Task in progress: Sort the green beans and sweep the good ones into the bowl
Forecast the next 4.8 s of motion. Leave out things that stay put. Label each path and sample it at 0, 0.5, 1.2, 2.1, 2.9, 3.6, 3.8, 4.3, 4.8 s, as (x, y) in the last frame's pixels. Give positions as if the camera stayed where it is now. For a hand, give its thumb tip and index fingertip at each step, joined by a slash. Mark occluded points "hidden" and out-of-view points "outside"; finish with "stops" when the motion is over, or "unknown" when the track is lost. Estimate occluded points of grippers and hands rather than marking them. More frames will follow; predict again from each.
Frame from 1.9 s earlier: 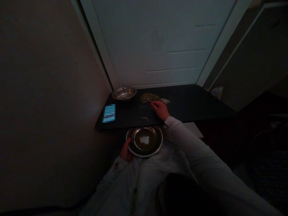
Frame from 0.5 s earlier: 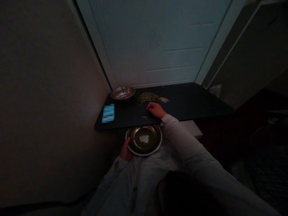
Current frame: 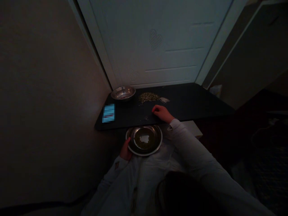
steel bowl with green beans: (144, 140) (144, 140) (144, 140) (144, 140) (143, 140) (146, 141) (155, 139) (166, 138) (154, 140)
clear plastic scraper: (148, 113) (142, 116) (149, 114) (164, 104) (178, 104) (170, 113) (175, 110) (168, 117) (166, 106)
left hand: (131, 137)/(135, 136) (130, 138)/(134, 136) (131, 137)/(135, 136) (130, 137)/(134, 136) (130, 137)/(135, 137) (133, 136)/(137, 136) (142, 133)/(146, 133) (153, 132)/(156, 134) (142, 134)/(145, 135)
right hand: (154, 112)/(152, 112) (147, 114)/(148, 114) (153, 113)/(156, 114) (170, 104)/(170, 104) (185, 102)/(185, 103) (176, 113)/(176, 113) (180, 108)/(180, 109) (172, 116)/(173, 118) (171, 105)/(171, 107)

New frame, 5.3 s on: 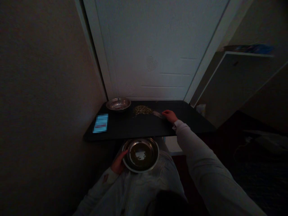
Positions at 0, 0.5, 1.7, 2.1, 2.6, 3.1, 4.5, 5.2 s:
clear plastic scraper: (158, 115) (146, 110) (146, 115) (144, 117) (159, 117) (158, 117) (153, 124) (154, 119)
right hand: (162, 113)/(162, 114) (150, 109)/(148, 108) (149, 115)/(148, 114) (148, 117)/(146, 116) (164, 118)/(162, 119) (164, 118)/(162, 119) (158, 124)/(158, 125) (159, 119)/(157, 120)

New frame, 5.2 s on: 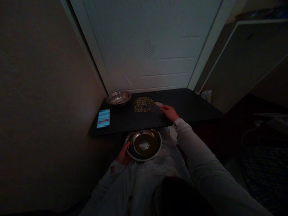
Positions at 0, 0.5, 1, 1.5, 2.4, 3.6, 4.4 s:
clear plastic scraper: (156, 109) (155, 109) (154, 109) (153, 110) (147, 116) (159, 108) (156, 111)
right hand: (160, 109)/(159, 110) (160, 108)/(159, 110) (159, 109)/(157, 109) (158, 109)/(157, 110) (152, 115)/(152, 115) (164, 108)/(163, 109) (161, 111)/(160, 112)

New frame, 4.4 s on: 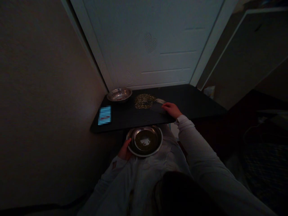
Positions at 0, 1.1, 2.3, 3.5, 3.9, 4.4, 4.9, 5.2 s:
clear plastic scraper: (158, 107) (158, 106) (152, 110) (144, 116) (150, 112) (156, 117) (154, 116) (152, 118)
right hand: (162, 107)/(162, 108) (163, 105)/(162, 106) (156, 109)/(157, 110) (150, 115)/(151, 116) (155, 110)/(156, 111) (162, 115)/(162, 116) (160, 114)/(160, 115) (157, 116)/(157, 117)

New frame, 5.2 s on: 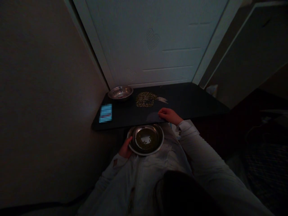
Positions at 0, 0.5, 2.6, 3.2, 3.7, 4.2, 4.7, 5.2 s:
steel bowl with green beans: (146, 139) (146, 139) (153, 146) (151, 147) (152, 147) (150, 147) (150, 147) (145, 141)
clear plastic scraper: (153, 116) (151, 112) (152, 104) (152, 105) (152, 105) (154, 103) (158, 106) (160, 118)
left hand: (133, 136)/(137, 135) (133, 136)/(137, 135) (137, 146)/(138, 148) (132, 144)/(137, 138) (133, 145)/(137, 142) (132, 146)/(134, 144) (123, 151)/(122, 145) (125, 141)/(128, 142)
right hand: (158, 115)/(158, 116) (156, 110)/(156, 112) (158, 107)/(158, 105) (158, 107)/(158, 106) (157, 107)/(158, 105) (161, 106)/(161, 105) (164, 110)/(163, 104) (166, 121)/(163, 119)

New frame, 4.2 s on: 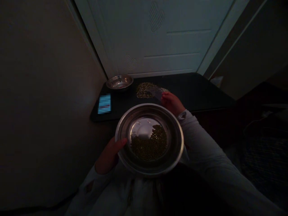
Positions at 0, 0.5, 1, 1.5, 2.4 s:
steel bowl with green beans: (149, 140) (149, 140) (144, 133) (144, 137) (145, 139)
clear plastic scraper: (155, 92) (160, 95) (161, 109) (161, 110) (156, 109)
left hand: (129, 139)/(132, 137) (120, 143)/(119, 137) (122, 133)/(125, 134) (123, 132)/(130, 133) (124, 134)/(129, 133)
right hand: (163, 96)/(163, 95) (166, 100)/(166, 93) (167, 112)/(164, 110) (166, 115)/(164, 112) (149, 126)/(146, 125)

